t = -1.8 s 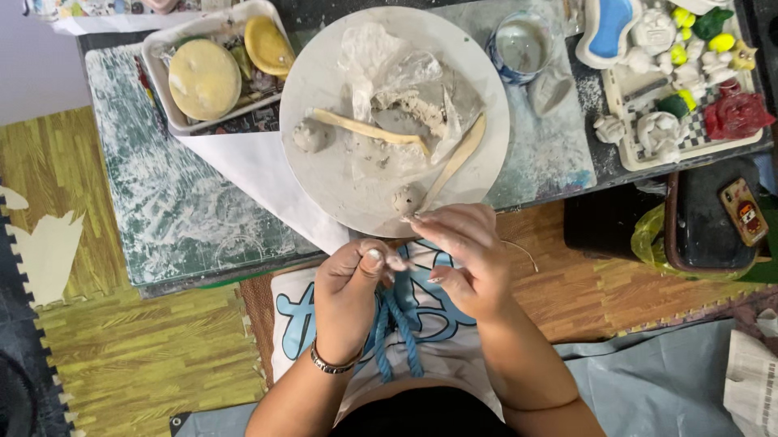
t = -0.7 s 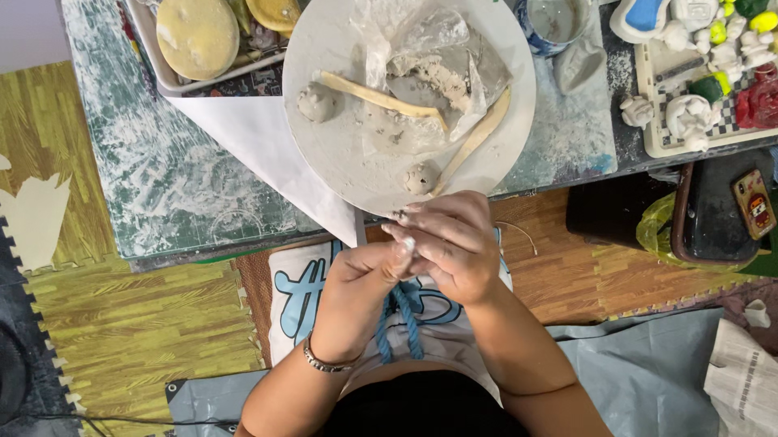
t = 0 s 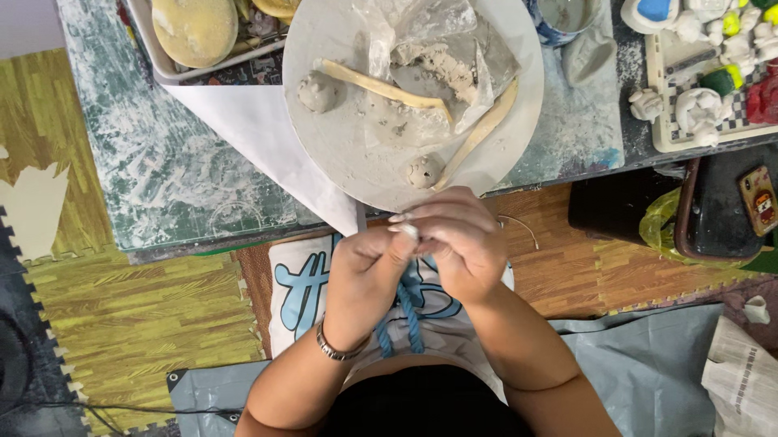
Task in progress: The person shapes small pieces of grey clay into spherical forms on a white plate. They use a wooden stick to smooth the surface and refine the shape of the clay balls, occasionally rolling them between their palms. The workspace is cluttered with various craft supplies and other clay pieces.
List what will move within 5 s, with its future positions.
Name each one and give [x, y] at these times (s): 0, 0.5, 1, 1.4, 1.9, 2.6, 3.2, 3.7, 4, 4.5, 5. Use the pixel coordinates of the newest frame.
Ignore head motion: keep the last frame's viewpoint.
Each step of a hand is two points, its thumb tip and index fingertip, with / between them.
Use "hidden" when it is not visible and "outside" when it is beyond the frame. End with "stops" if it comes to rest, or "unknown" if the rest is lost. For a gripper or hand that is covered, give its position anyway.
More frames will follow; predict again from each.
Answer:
tiny piece of grey clay: [411, 234] [367, 260] hidden hidden hidden hidden hidden hidden hidden [454, 266] [461, 266]
left hand: [402, 236]/[413, 250] [307, 251]/[353, 171] [322, 294]/[372, 171] [352, 284]/[346, 174] [358, 198]/[355, 167] [270, 246]/[317, 175] [490, 355]/[553, 214] [455, 345]/[453, 243] [437, 311]/[447, 255] [451, 305]/[458, 255] [457, 315]/[465, 258]
right hand: [414, 236]/[417, 224] [379, 282]/[370, 251] [400, 347]/[409, 242] [383, 377]/[403, 258] [380, 385]/[414, 279] [371, 414]/[397, 305] [529, 334]/[566, 193] [552, 325]/[593, 189] [556, 300]/[568, 177] [571, 248]/[577, 155] [590, 256]/[590, 167]

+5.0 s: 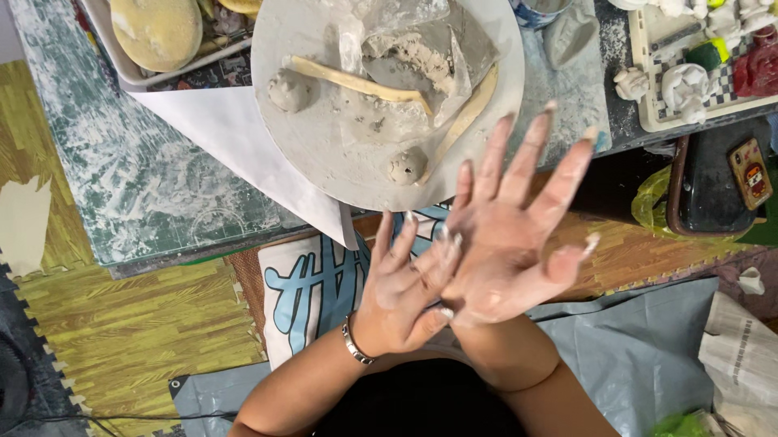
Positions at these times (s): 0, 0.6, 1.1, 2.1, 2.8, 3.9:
tiny piece of grey clay: [450, 261] [457, 265] [426, 273] [418, 262] hidden [426, 244]
left hand: [449, 310]/[455, 250] [454, 305]/[460, 263] [416, 292]/[418, 281] [363, 270]/[389, 261] [369, 334]/[381, 217] [405, 256]/[420, 257]
right hand: [581, 249]/[581, 151] [587, 230]/[586, 148] [515, 225]/[497, 186] [412, 278]/[419, 262] [419, 349]/[411, 225] [473, 253]/[434, 199]

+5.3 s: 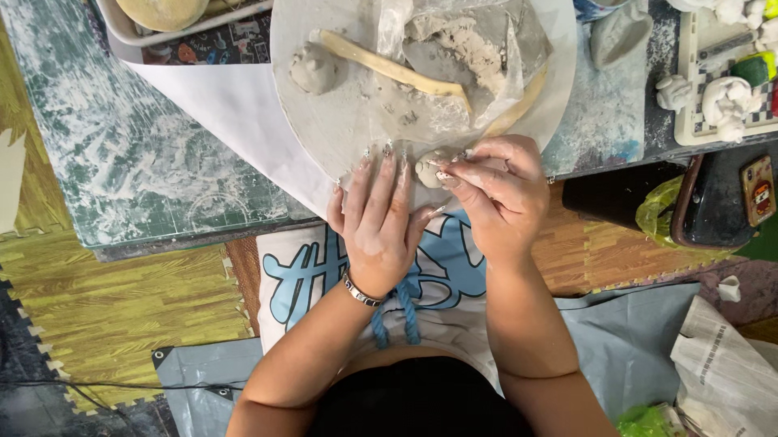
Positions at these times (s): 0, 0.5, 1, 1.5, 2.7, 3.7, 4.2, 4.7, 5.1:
round white turntable plate: [423, 66] [416, 61] [416, 62] [414, 63] [420, 55] [421, 56] [426, 46] [445, 47] [445, 47]
grey clay ball: [434, 169] [436, 164] [437, 163] [440, 163] [477, 153] [479, 151] [478, 155] [461, 168] [461, 168]
left hand: [431, 205]/[403, 165] [435, 201]/[409, 164] [437, 202]/[413, 167] [438, 203]/[416, 170] [452, 179]/[452, 147] [453, 187]/[441, 148] [447, 192]/[431, 159] [319, 308]/[302, 270] [259, 315]/[222, 286]
right hand: [443, 174]/[455, 159] [445, 176]/[452, 163] [442, 172]/[445, 164] [447, 180]/[466, 145] [481, 151]/[494, 139] [481, 157]/[494, 150] [474, 169]/[488, 139] [508, 167]/[519, 142] [452, 210]/[510, 160]

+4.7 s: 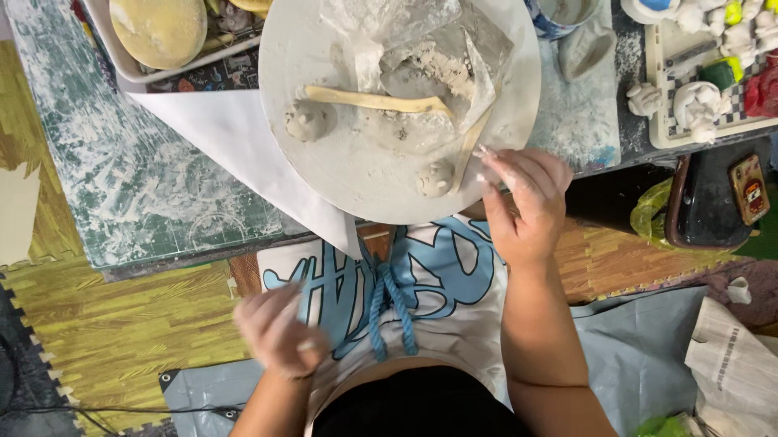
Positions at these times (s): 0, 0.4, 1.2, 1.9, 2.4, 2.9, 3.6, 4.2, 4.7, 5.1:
knife-shaped wooden stick: [469, 143] [469, 143] [473, 143] [526, 156] hidden hidden [501, 183] [503, 183] [506, 178] [507, 176]
left hand: [315, 321]/[298, 286] [260, 335]/[224, 307] [231, 331]/[228, 277] [266, 356]/[231, 298] [257, 355]/[212, 304] [210, 342]/[184, 289] [433, 202]/[416, 144] [426, 202]/[425, 156] [424, 207]/[424, 158] [428, 209]/[426, 155]
right hand: [484, 183]/[491, 159] [436, 224]/[483, 176] [446, 212]/[462, 201] [557, 196]/[563, 198] unknown

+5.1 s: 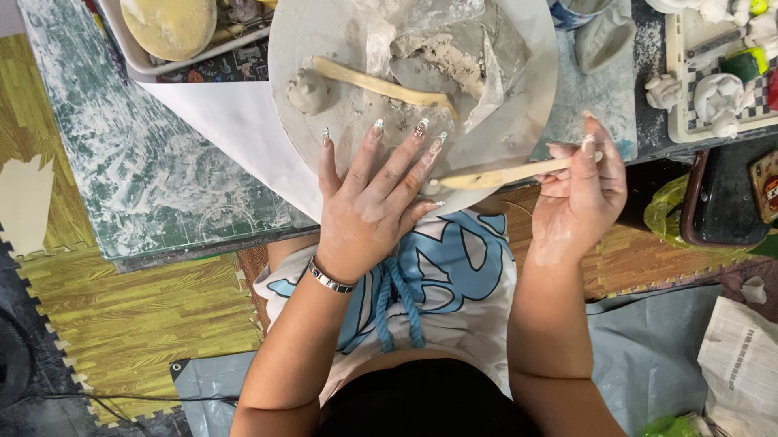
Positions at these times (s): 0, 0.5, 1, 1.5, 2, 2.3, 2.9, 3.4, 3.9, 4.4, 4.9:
round white turntable plate: [413, 76] [412, 79] [412, 79] [410, 78] [408, 80] [411, 79] [424, 79] [404, 63] [412, 70] stops
knife-shaped wooden stick: [515, 172] [522, 174] [520, 175] [511, 181] [515, 180] [551, 153] [617, 29] outside [488, 181] [488, 182] [477, 185]
left hand: [435, 204]/[433, 151] [435, 206]/[431, 151] [436, 205]/[432, 151] [434, 205]/[431, 151] [436, 207]/[430, 151] [435, 208]/[429, 151] [404, 211]/[403, 152] [405, 194]/[368, 129] [413, 203]/[399, 144] stops
right hand: [590, 149]/[595, 125] [597, 150]/[600, 129] [597, 153]/[597, 137] [591, 157]/[589, 142] [591, 157]/[590, 141] [648, 138]/[646, 117] unknown

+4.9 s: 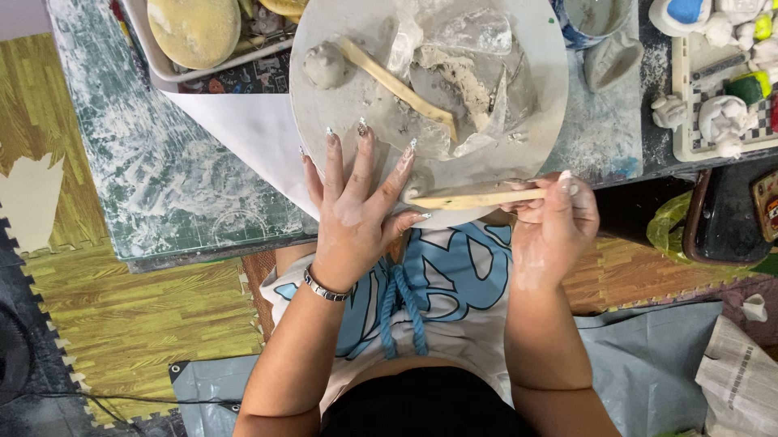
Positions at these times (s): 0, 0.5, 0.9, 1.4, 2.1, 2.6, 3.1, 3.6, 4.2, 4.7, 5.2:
knife-shaped wooden stick: [486, 199] [499, 193] [540, 203] [550, 191] [522, 163] [457, 135] [449, 134] stops
grey clay ball: [418, 183] [418, 183] [418, 183] [418, 183] [418, 183] [418, 183] [455, 181] [452, 180] [453, 179] [526, 121] [534, 73]
left hand: [423, 218]/[411, 157] [425, 220]/[408, 160] [445, 253]/[416, 195] [427, 243]/[412, 200] [413, 233]/[372, 173] [391, 211]/[338, 149] [401, 220]/[354, 163] [401, 220]/[354, 165] [404, 222]/[357, 168] [460, 290]/[462, 248] [400, 236]/[353, 194]
right hand: [570, 185]/[554, 183] [579, 185]/[558, 183] [619, 193]/[594, 192] [623, 191]/[600, 187] [576, 205]/[573, 205] [497, 161]/[497, 146] [446, 190]/[460, 170] [456, 190]/[467, 169] [468, 188]/[479, 165] [537, 140]/[551, 116] [546, 74]/[557, 54]

